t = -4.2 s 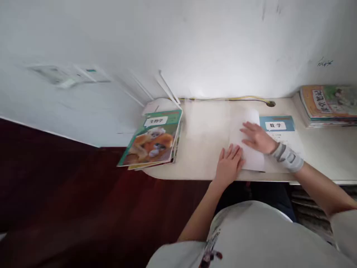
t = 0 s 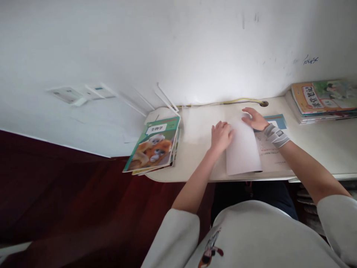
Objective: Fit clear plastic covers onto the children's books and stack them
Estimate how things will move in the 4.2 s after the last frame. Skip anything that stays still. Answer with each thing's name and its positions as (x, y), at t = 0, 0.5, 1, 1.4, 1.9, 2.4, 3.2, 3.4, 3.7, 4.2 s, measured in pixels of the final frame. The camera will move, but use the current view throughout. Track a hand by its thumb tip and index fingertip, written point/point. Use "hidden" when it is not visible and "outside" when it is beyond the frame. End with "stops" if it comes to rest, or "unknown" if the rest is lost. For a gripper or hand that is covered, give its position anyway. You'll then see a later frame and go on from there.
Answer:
blue math textbook: (258, 144) (256, 144) (254, 146) (253, 146) (255, 145) (253, 146) (253, 146) (252, 147) stops
clear plastic book cover: (243, 145) (239, 146) (238, 148) (236, 147) (237, 147) (234, 148) (232, 148) stops
left hand: (234, 134)/(232, 129) (249, 166)/(253, 154) (254, 170)/(258, 157) (251, 169)/(255, 157) (252, 172)/(257, 161) (249, 172)/(254, 161) (244, 172)/(247, 162) (244, 174)/(248, 165) (247, 177)/(249, 168) (244, 180)/(246, 170)
right hand: (241, 120)/(240, 111) (239, 131)/(239, 116) (241, 135)/(238, 123) (239, 134)/(237, 120) (237, 135)/(238, 118) (237, 135)/(237, 119) (235, 140)/(234, 126) (235, 136)/(234, 125) (230, 123)/(231, 123) (228, 118)/(227, 120)

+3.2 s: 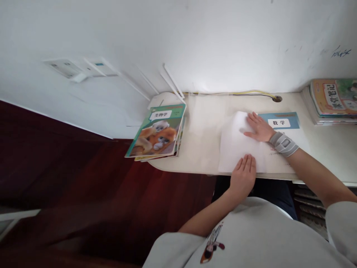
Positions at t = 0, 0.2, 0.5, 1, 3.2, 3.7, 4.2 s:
blue math textbook: (263, 144) (262, 144) (262, 145) (261, 146) (265, 145) (288, 138) (286, 143)
clear plastic book cover: (241, 143) (241, 144) (241, 143) (238, 143) (249, 138) (288, 138) (286, 143)
left hand: (251, 170)/(255, 160) (252, 172)/(257, 162) (254, 175)/(257, 165) (251, 178)/(254, 168) unknown
right hand: (244, 135)/(244, 120) (245, 131)/(244, 119) (240, 116)/(240, 116) (239, 111)/(237, 112) (262, 108)/(256, 106) (306, 146)/(289, 127) (308, 165)/(307, 145)

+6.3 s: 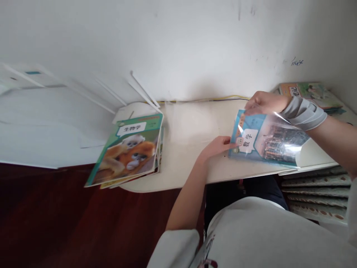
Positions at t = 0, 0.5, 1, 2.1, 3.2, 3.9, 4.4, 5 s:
blue math textbook: (268, 139) (264, 140) (261, 142) (262, 143) (260, 143) (257, 143) stops
clear plastic book cover: (270, 136) (264, 140) (261, 142) (262, 143) (260, 143) (257, 143) (259, 140) (259, 138)
left hand: (238, 145)/(235, 148) (251, 143)/(249, 132) (247, 128)/(242, 118) (232, 144)/(225, 150) (231, 157)/(228, 155) (227, 138)/(225, 144) (230, 124)/(230, 127) (229, 123)/(228, 126)
right hand: (243, 115)/(248, 118) (268, 141)/(264, 128) (272, 141)/(274, 127) (288, 139)/(287, 138) (295, 151)/(294, 144) (285, 136)/(286, 138) (268, 111)/(267, 115) (262, 115)/(262, 117)

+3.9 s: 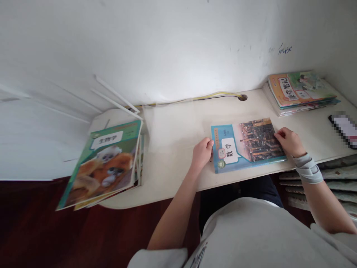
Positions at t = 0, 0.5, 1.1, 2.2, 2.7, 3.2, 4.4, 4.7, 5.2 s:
left hand: (212, 142)/(211, 150) (214, 126)/(215, 130) (213, 126)/(213, 129) (211, 125)/(212, 128) (210, 125)/(211, 127) (209, 125)/(210, 131) (211, 119)/(210, 114) (235, 138)/(233, 128) (219, 118)/(218, 121)
right hand: (276, 135)/(278, 137) (257, 108)/(256, 112) (248, 114)/(249, 116) (248, 122)/(242, 121) (241, 122)/(239, 124) (240, 122)/(251, 121) unknown

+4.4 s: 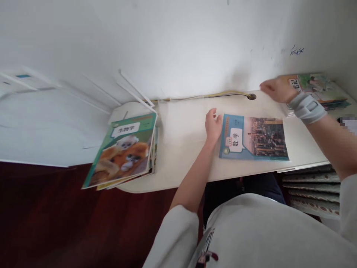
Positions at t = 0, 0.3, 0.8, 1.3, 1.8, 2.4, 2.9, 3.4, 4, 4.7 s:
blue math textbook: (253, 137) (253, 138) (252, 138) (249, 140) (251, 138) (250, 140) stops
clear plastic book cover: (253, 136) (253, 136) (253, 137) (249, 139) (251, 137) (250, 139) stops
left hand: (221, 115)/(220, 110) (243, 134)/(241, 125) (228, 115)/(227, 118) (219, 122)/(221, 123) (253, 145)/(247, 130) (252, 149)/(251, 134) (236, 141)/(231, 129) (254, 131)/(251, 121) (241, 130)/(237, 120) (219, 123)/(215, 115)

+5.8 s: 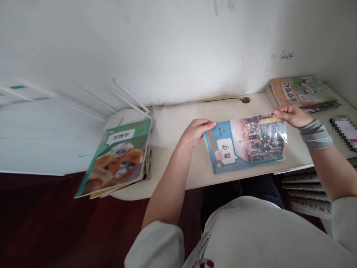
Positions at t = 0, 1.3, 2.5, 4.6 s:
blue math textbook: (245, 143) (246, 146) (253, 172) (297, 92)
clear plastic book cover: (247, 141) (246, 146) (253, 172) (297, 92)
left hand: (218, 125)/(215, 130) (227, 127)/(230, 128) (244, 142)/(240, 146) (274, 91)/(273, 89)
right hand: (271, 114)/(277, 122) (246, 121)/(246, 120) (297, 178)/(281, 176) (304, 94)/(305, 90)

